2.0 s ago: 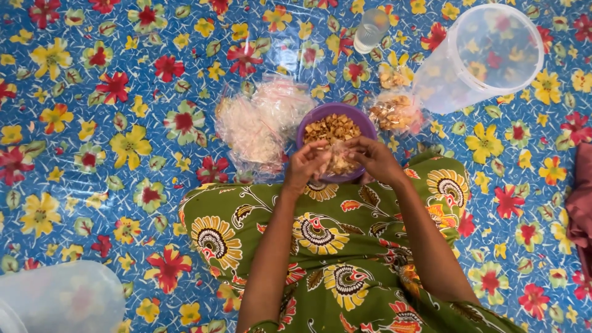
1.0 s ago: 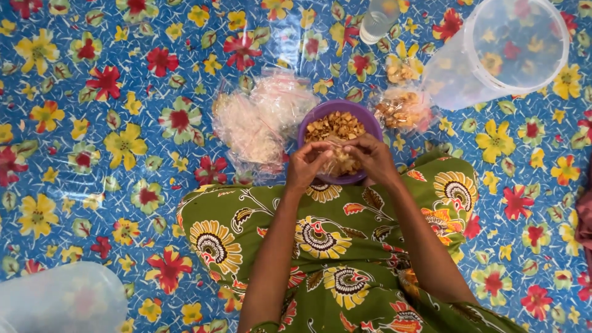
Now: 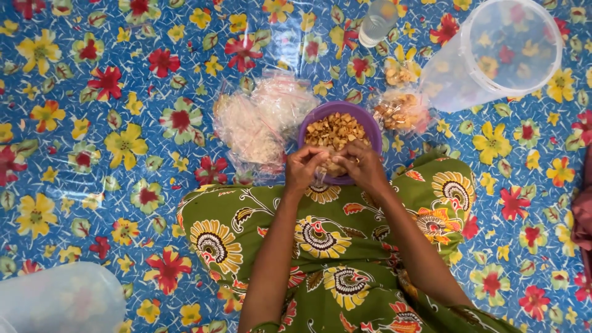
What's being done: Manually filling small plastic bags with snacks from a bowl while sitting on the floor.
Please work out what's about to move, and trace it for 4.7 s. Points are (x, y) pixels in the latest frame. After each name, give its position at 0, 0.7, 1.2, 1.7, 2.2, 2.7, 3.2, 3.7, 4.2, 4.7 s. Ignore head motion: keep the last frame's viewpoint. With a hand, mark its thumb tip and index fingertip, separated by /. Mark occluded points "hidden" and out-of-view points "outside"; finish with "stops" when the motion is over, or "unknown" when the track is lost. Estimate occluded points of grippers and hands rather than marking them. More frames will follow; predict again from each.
small clear plastic bag of snacks: (331, 165) (328, 165) (325, 167) (325, 164) (329, 163) (364, 117) (391, 108) (393, 113) stops
left hand: (329, 153)/(328, 151) (320, 156)/(318, 158) (314, 155)/(318, 162) (313, 152)/(318, 157) (315, 146)/(321, 149) (318, 148)/(316, 140) (320, 151)/(320, 143) (320, 155)/(320, 149) (277, 148)/(273, 143) (267, 151)/(245, 134)
right hand: (335, 162)/(336, 158) (340, 166)/(341, 165) (337, 169)/(342, 172) (336, 168)/(342, 172) (338, 162)/(341, 164) (392, 124)/(393, 126) (411, 128)/(414, 121) (386, 145)/(387, 139) (386, 150)/(387, 143) (383, 150)/(384, 144)

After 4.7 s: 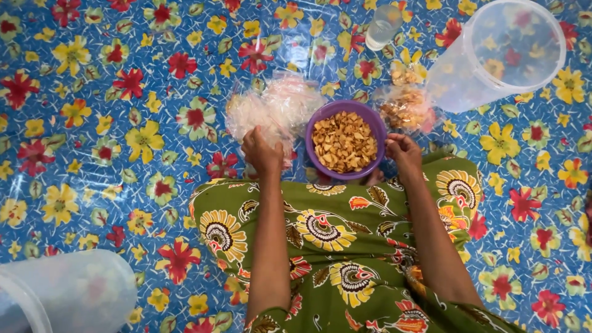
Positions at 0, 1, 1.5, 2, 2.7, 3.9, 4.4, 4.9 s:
small clear zip bag: hidden hidden hidden (283, 149) (273, 151) (344, 160) stops
left hand: (280, 144)/(260, 127) (276, 145)/(276, 141) (284, 151)/(281, 149) (281, 141)/(284, 135) (248, 136)/(250, 137) (341, 152)/(341, 150) (337, 154)/(337, 151) (335, 156)/(336, 153)
right hand: (390, 142)/(392, 136) (387, 138)/(387, 132) (387, 138)/(387, 132) (385, 141)/(387, 135) (383, 144)/(384, 137) (359, 154)/(356, 143) (352, 165)/(350, 147) (354, 158)/(355, 142)

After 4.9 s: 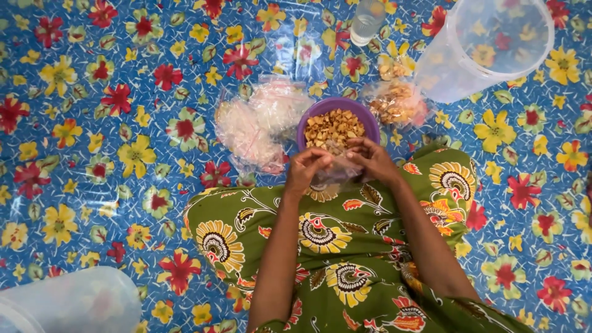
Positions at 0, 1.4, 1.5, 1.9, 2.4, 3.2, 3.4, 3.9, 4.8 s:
small clear zip bag: (338, 164) (350, 130) (353, 128) (352, 141) (335, 149) (336, 148) (331, 152) (330, 151) (337, 147)
left hand: (328, 157)/(328, 154) (286, 145)/(268, 136) (293, 142)/(288, 134) (327, 149)/(321, 138) (337, 157)/(333, 152) (330, 158)/(329, 156) (328, 154)/(326, 154) (330, 155)/(329, 154) (337, 155)/(331, 141)
right hand: (348, 157)/(348, 141) (370, 139)/(369, 136) (370, 138)/(369, 136) (362, 146)/(362, 143) (338, 158)/(340, 153) (343, 157)/(347, 156) (342, 157)/(343, 156) (343, 151)/(333, 153) (344, 153)/(338, 150)

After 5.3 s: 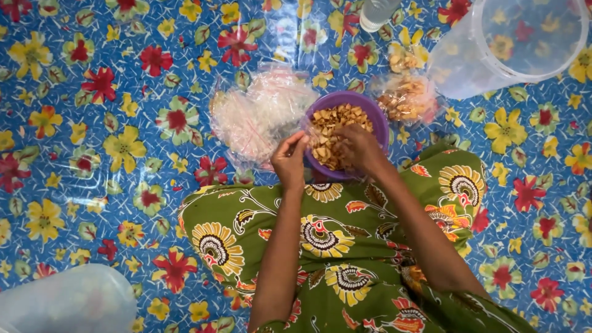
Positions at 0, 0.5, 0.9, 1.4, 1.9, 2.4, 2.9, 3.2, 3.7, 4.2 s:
small clear zip bag: (313, 136) (315, 136) (314, 138) (316, 142) (320, 145) (320, 146) (320, 145) (320, 143) (332, 144) (335, 150)
left hand: (309, 138)/(301, 132) (311, 139)/(304, 133) (310, 141)/(302, 134) (309, 143)/(301, 137) (312, 147)/(304, 140) (313, 148)/(306, 141) (314, 146)/(307, 138) (316, 144)/(309, 137) (328, 148)/(323, 140) (332, 156)/(327, 145)
right hand: (342, 144)/(333, 131) (329, 162)/(325, 132) (331, 158)/(327, 136) (337, 155)/(338, 145) (343, 160)/(339, 149) (341, 169)/(337, 147) (341, 158)/(338, 150) (341, 153)/(336, 145) (347, 143)/(346, 134) (342, 151)/(344, 141)

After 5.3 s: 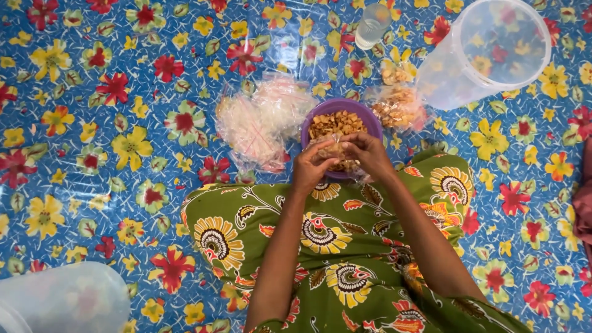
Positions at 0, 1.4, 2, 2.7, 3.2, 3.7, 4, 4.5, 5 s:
left hand: (339, 161)/(332, 143) (336, 155)/(326, 128) (334, 157)/(319, 125) (330, 154)/(329, 145) (328, 152)/(328, 146) (320, 143)/(319, 140) (319, 142)/(316, 138) (326, 147)/(325, 143) (331, 153)/(330, 148)
right hand: (344, 145)/(344, 137) (337, 150)/(338, 143) (340, 156)/(337, 149) (346, 160)/(339, 150) (345, 160)/(336, 152) (349, 146)/(346, 137) (341, 147)/(340, 143) (338, 149)/(340, 143) (337, 156)/(338, 150)

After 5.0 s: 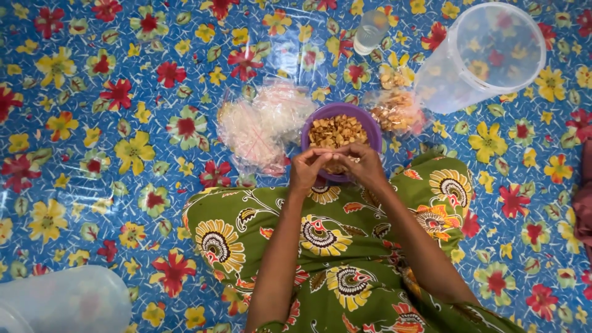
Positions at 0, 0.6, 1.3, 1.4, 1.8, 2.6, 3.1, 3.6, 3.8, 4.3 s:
small clear zip bag: (334, 162) (332, 164) (332, 162) (332, 161) (332, 159) (329, 159) (327, 153) (334, 152) (334, 151) (391, 89)
left hand: (330, 155)/(330, 150) (330, 154)/(331, 154) (328, 151)/(329, 155) (326, 149)/(330, 153) (328, 148)/(329, 151) (325, 146)/(329, 154) (342, 164)/(332, 142) (334, 164)/(325, 143) (331, 160)/(320, 139) (319, 146)/(315, 138)
right hand: (336, 159)/(337, 153) (335, 162)/(337, 159) (334, 160)/(337, 157) (335, 159)/(337, 158) (332, 158)/(335, 155) (334, 160)/(334, 157) (340, 151)/(342, 150) (347, 150)/(349, 150) (350, 150)/(352, 147) (407, 104)/(411, 99)

